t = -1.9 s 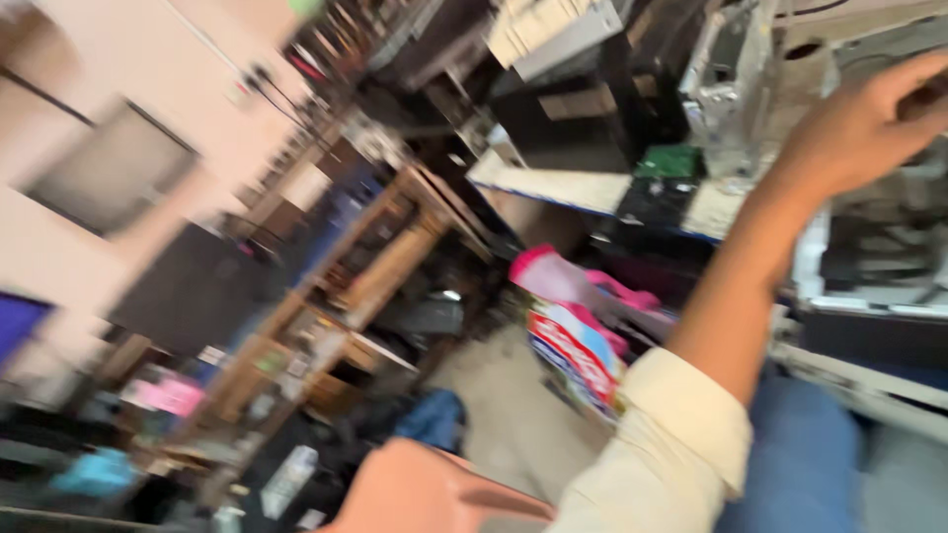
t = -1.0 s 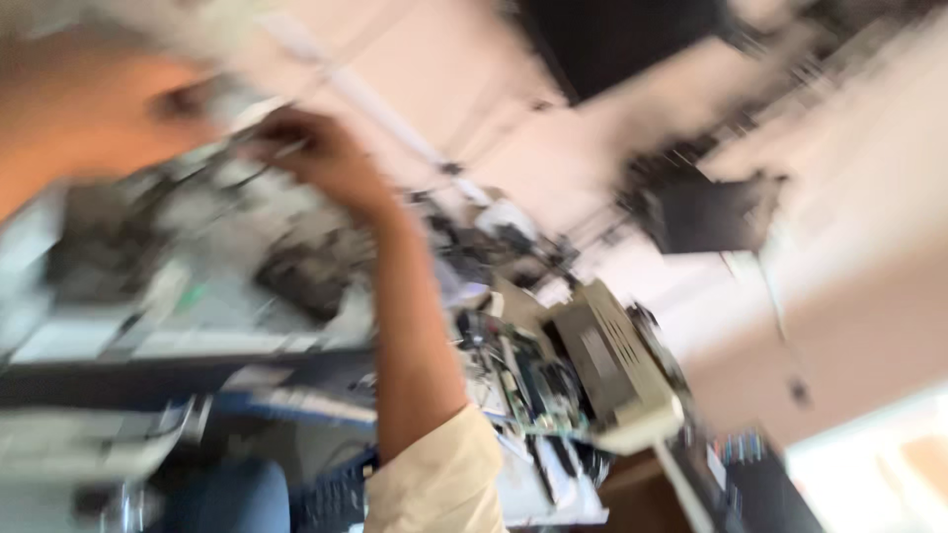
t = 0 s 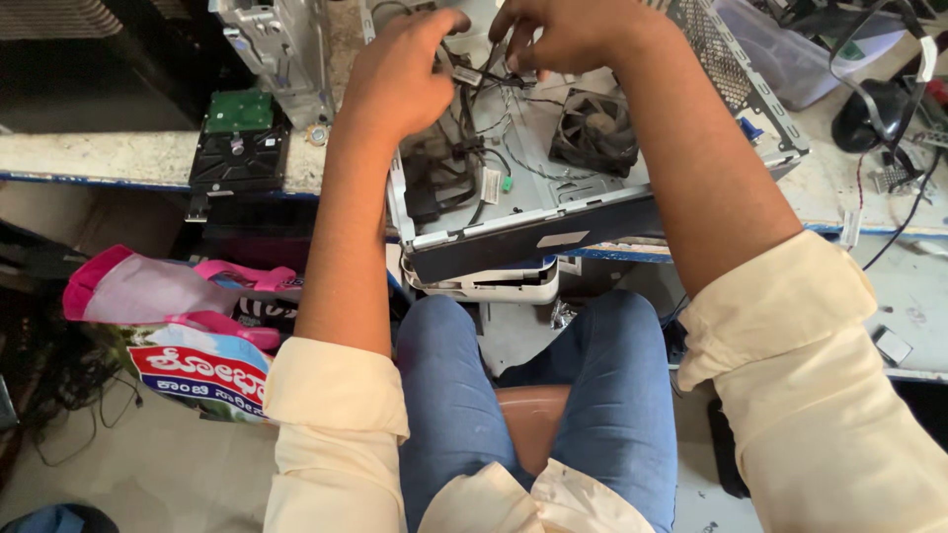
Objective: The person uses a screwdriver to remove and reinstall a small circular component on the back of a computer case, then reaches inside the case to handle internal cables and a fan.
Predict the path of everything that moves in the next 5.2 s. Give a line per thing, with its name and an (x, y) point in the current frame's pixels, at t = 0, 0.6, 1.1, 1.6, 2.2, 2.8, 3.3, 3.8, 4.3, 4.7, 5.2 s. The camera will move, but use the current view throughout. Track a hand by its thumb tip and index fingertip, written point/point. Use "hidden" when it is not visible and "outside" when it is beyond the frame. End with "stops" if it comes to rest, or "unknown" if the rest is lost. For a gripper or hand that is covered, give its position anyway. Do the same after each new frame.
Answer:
open metal computer case: (570, 141) (570, 141) (570, 141) (575, 145) (572, 133) (567, 128) (583, 114) (626, 106) (632, 113) stops
black square cooling fan: (595, 132) (595, 132) (613, 149) (672, 73) outside (641, 86) (651, 34) (603, 46) (583, 73) (592, 153) (581, 157)
black cable bundle with white tags: (471, 96) (465, 92) (479, 110) (516, 196) stops
left hand: (445, 69)/(453, 22) (429, 69)/(460, 25) (433, 51)/(460, 18) (412, 44)/(411, 105) (514, 125)/(504, 177) (468, 155)/(442, 146) (584, 169)/(543, 179) (645, 200)/(615, 171) (580, 105)/(549, 79) (582, 174)/(568, 136) (598, 157)/(566, 142)
right hand: (519, 64)/(500, 43) (532, 62)/(540, 31) (585, 178)/(582, 99) (621, 83)/(712, 13) outside (674, 63)/(703, 28) (665, 10)/outside (590, 47)/outside (577, 76)/(604, 6) (604, 125)/(623, 102) (609, 121)/(610, 114)

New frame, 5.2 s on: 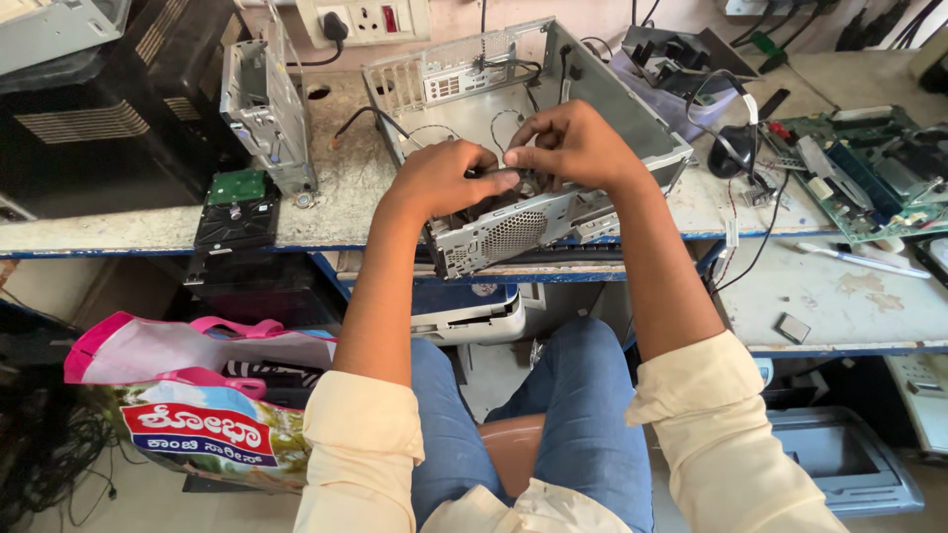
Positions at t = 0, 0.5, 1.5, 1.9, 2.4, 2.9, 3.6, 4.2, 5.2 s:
black square cooling fan: (501, 190) (494, 164) (558, 70) (554, 97) (498, 186) (481, 144) (501, 115) (516, 93) (476, 167)
left hand: (511, 187)/(490, 182) (465, 118)/(465, 148) (487, 143)/(435, 51) (476, 124)/(457, 88) (496, 162)/(485, 168) (445, 107)/(454, 135) (442, 99)/(454, 107) (485, 134)/(440, 99) (459, 123)/(453, 111)
right hand: (512, 159)/(515, 156) (520, 149)/(513, 103) (587, 62)/(593, 40) (573, 82)/(579, 56) (523, 193)/(513, 162) (534, 122)/(519, 99) (537, 115)/(528, 115) (551, 94)/(541, 99) (519, 148)/(513, 106)

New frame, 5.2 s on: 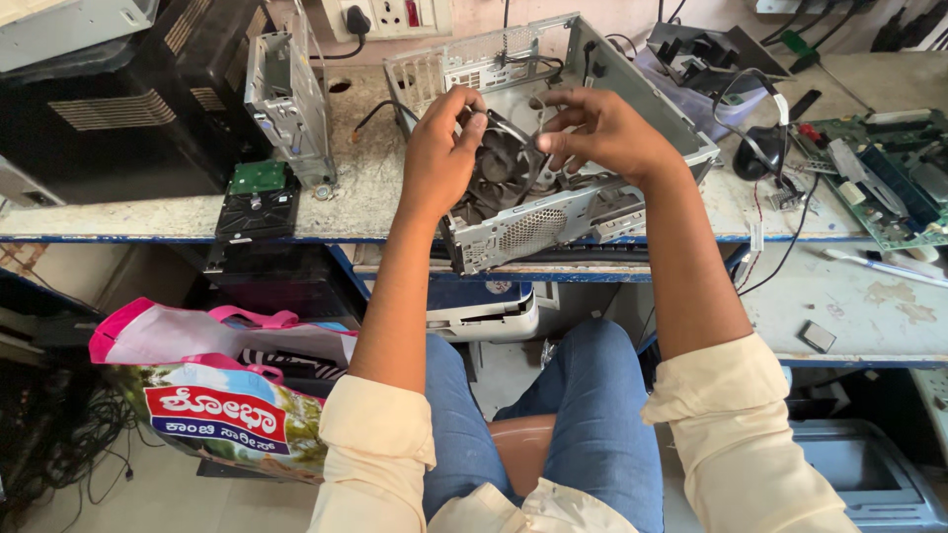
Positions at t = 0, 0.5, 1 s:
black square cooling fan: (499, 163) (503, 159) (516, 124)
right hand: (543, 145)/(538, 103) (548, 150)/(542, 130) (563, 133)/(559, 121)

